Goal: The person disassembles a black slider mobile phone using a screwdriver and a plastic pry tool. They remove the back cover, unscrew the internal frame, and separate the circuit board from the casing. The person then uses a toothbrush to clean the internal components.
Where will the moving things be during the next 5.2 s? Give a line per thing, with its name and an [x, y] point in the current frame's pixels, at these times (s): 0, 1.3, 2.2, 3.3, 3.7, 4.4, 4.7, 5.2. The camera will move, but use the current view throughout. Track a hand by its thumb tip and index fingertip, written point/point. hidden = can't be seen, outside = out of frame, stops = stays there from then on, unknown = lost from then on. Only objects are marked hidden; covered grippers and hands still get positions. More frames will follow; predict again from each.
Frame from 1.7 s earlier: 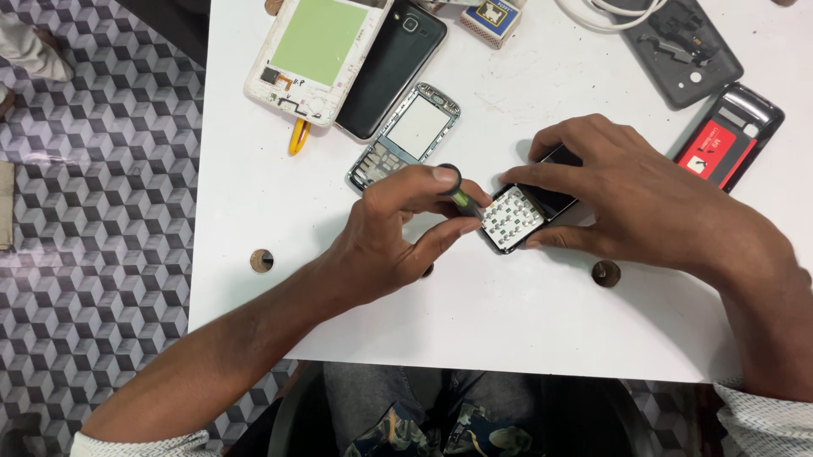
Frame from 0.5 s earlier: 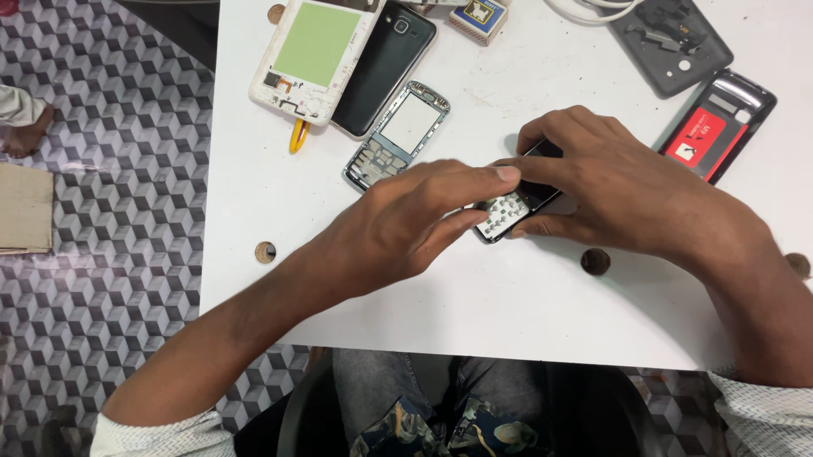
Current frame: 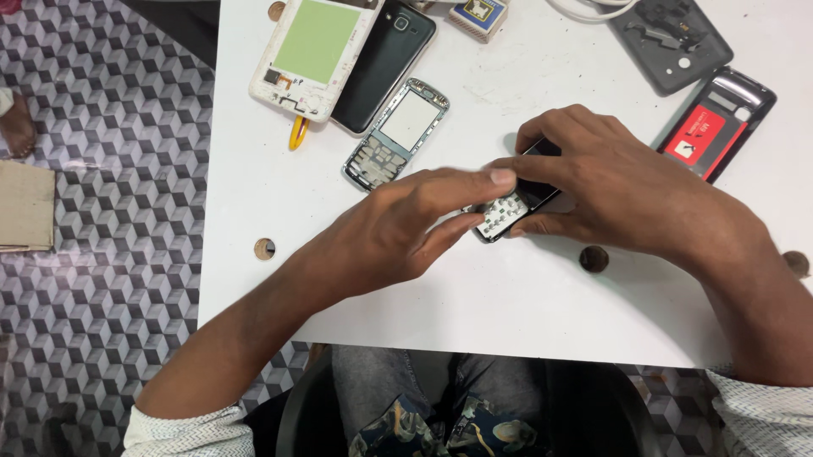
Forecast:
green and black screwdriver: [489, 194] [472, 193] [479, 197] [489, 208] [482, 207] [471, 207] [470, 219] [470, 221]
left hand: [481, 232]/[482, 183] [489, 225]/[475, 170] [477, 236]/[469, 188] [499, 243]/[500, 197] [478, 232]/[493, 204] [464, 229]/[470, 199] [461, 229]/[466, 208] [459, 225]/[465, 209]

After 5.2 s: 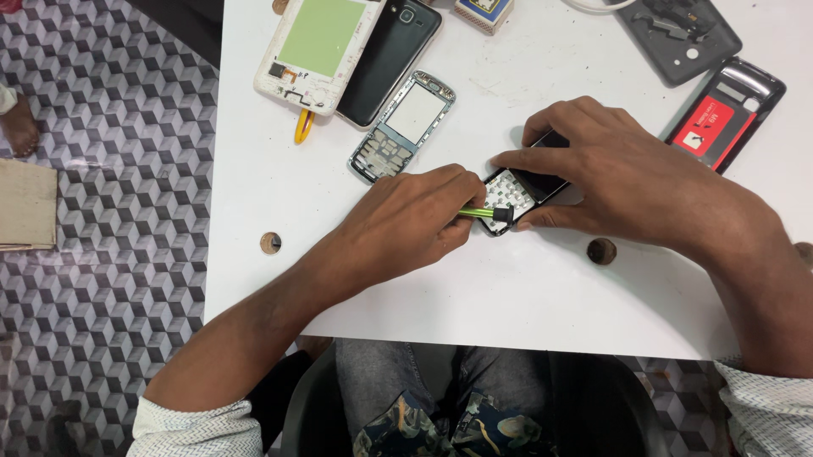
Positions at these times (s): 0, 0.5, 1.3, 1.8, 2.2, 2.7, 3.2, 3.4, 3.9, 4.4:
green and black screwdriver: [476, 213] [427, 144] [443, 165] [453, 164] [454, 157] [417, 114] [422, 123] [424, 123] [425, 126] [422, 130]
left hand: [465, 217]/[471, 201] [433, 169]/[425, 153] [455, 184]/[458, 172] [477, 182]/[478, 183] [480, 173]/[481, 172] [451, 122]/[451, 127] [453, 130]/[453, 133] [453, 132]/[453, 133] stops
right hand: [524, 235]/[511, 165] [527, 228]/[506, 166] [494, 209]/[485, 172] [509, 184]/[504, 171] [505, 178]/[512, 164] [627, 93]/[620, 82] [683, 89]/[683, 83] [684, 82]/[686, 79] [679, 87]/[686, 82] [675, 79]/[680, 69]

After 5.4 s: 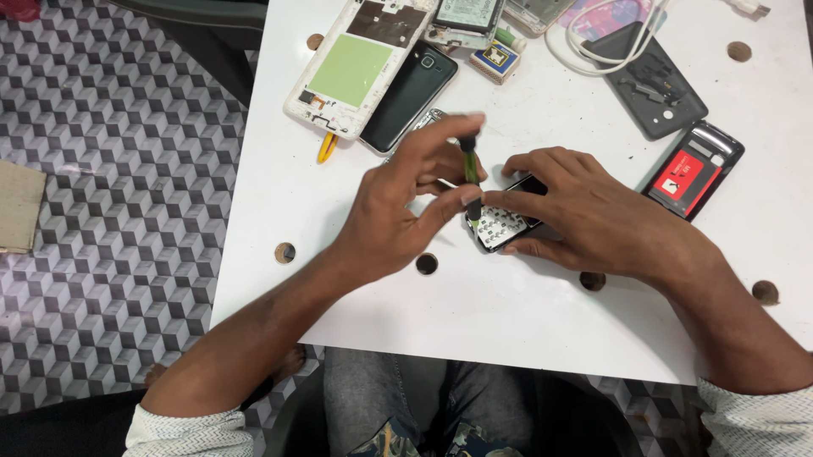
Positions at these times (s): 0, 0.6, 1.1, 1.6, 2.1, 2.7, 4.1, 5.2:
green and black screwdriver: [471, 171] [492, 203] [489, 202] [490, 206] [499, 223] [499, 230] [500, 226] [510, 223]
left hand: [476, 194]/[458, 102] [485, 230]/[484, 178] [485, 229]/[484, 179] [486, 232]/[489, 184] [506, 257]/[507, 202] [499, 263]/[491, 214] [506, 262]/[513, 208] [501, 263]/[502, 212]
right hand: [511, 258]/[480, 194] [500, 254]/[496, 203] [499, 253]/[495, 203] [499, 252]/[493, 198] [505, 255]/[486, 204] [504, 256]/[482, 204] [504, 256]/[502, 219] [500, 257]/[499, 215]

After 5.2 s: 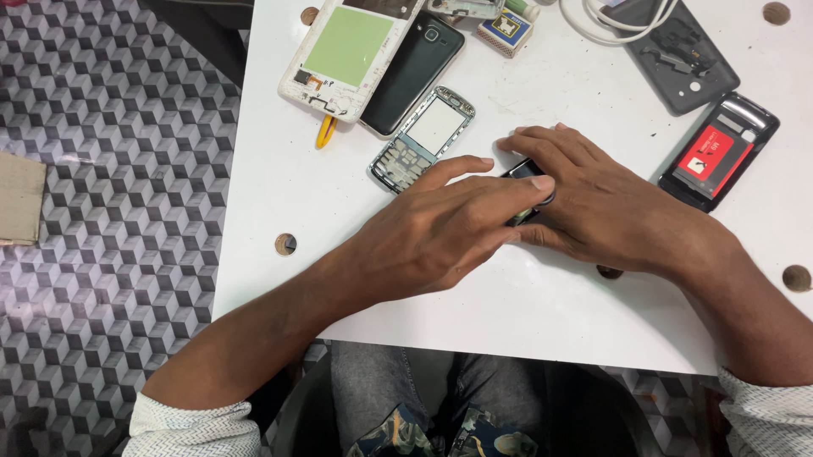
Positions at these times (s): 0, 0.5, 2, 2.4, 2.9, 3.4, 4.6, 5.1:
green and black screwdriver: [527, 209] [507, 198] [498, 235] [495, 225] [535, 175] [643, 97] [489, 129] [486, 149]
left hand: [517, 252]/[519, 199] [520, 241]/[510, 176] [477, 242]/[481, 224] [487, 236]/[483, 220] [538, 201]/[533, 178] [635, 110]/[623, 102] [489, 124]/[513, 98] [471, 152]/[488, 131]
right hand: [515, 245]/[514, 199] [515, 239]/[515, 196] [525, 236]/[472, 175] [510, 236]/[472, 176] [499, 243]/[496, 201] [496, 238]/[474, 181] [530, 235]/[497, 179] [523, 235]/[499, 180]

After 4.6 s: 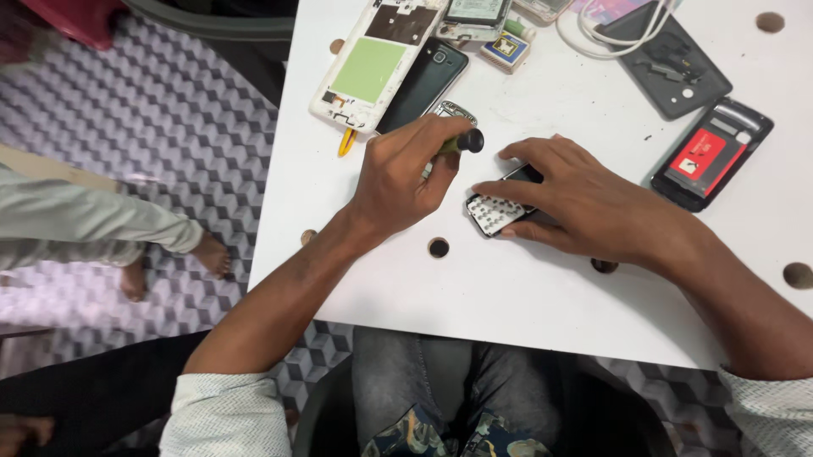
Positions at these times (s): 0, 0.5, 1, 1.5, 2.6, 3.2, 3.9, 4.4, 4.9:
green and black screwdriver: [452, 145] [454, 163] [439, 153] [432, 157] [442, 169] [435, 160] [438, 165] [429, 161] [437, 229]
phone circuit board with screen and keypad: [513, 198] [493, 199] [501, 189] [513, 156] [496, 178] [493, 148] [485, 159] [472, 157] [459, 159]
left hand: [453, 140]/[469, 116] [442, 166]/[453, 146] [434, 159]/[440, 139] [448, 161]/[446, 160] [466, 192]/[474, 194] [461, 177]/[475, 163] [467, 180]/[462, 185] [454, 175]/[444, 170] [446, 179]/[451, 163]
right hand: [506, 241]/[473, 190] [499, 241]/[476, 191] [497, 226]/[474, 174] [504, 190]/[482, 142] [495, 225]/[472, 147] [546, 98]/[545, 57] [520, 143]/[512, 95] [535, 112]/[516, 88] [555, 118]/[490, 125]

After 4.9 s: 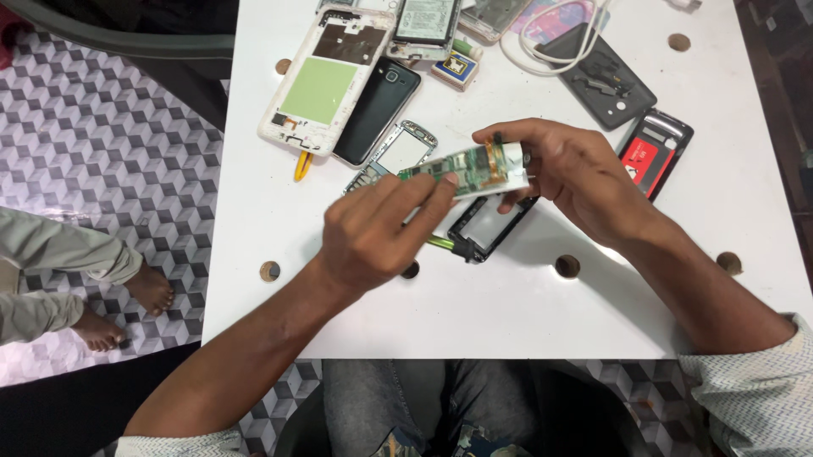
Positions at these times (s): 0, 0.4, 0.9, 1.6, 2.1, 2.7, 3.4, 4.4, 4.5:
green and black screwdriver: [438, 241] [444, 235] [438, 214] [420, 186] [422, 185] [401, 164] [402, 167] [410, 170] [413, 173]
phone circuit board with screen and keypad: [460, 174] [458, 171] [477, 193] [461, 173] [458, 176] [463, 175] stops
left hand: [444, 194]/[451, 178] [448, 194]/[453, 175] [451, 217]/[459, 169] [441, 188]/[447, 148] [445, 188]/[435, 166] [447, 183]/[436, 172] [438, 182]/[439, 173] [451, 180]/[448, 175] [451, 181]/[448, 180]
right hand: [547, 136]/[482, 144] [510, 158]/[483, 133] [508, 156]/[483, 144] [523, 157]/[496, 119] [508, 158]/[490, 118] [505, 183]/[485, 102] [513, 187]/[496, 112] [499, 183]/[487, 112] [498, 178]/[485, 114]

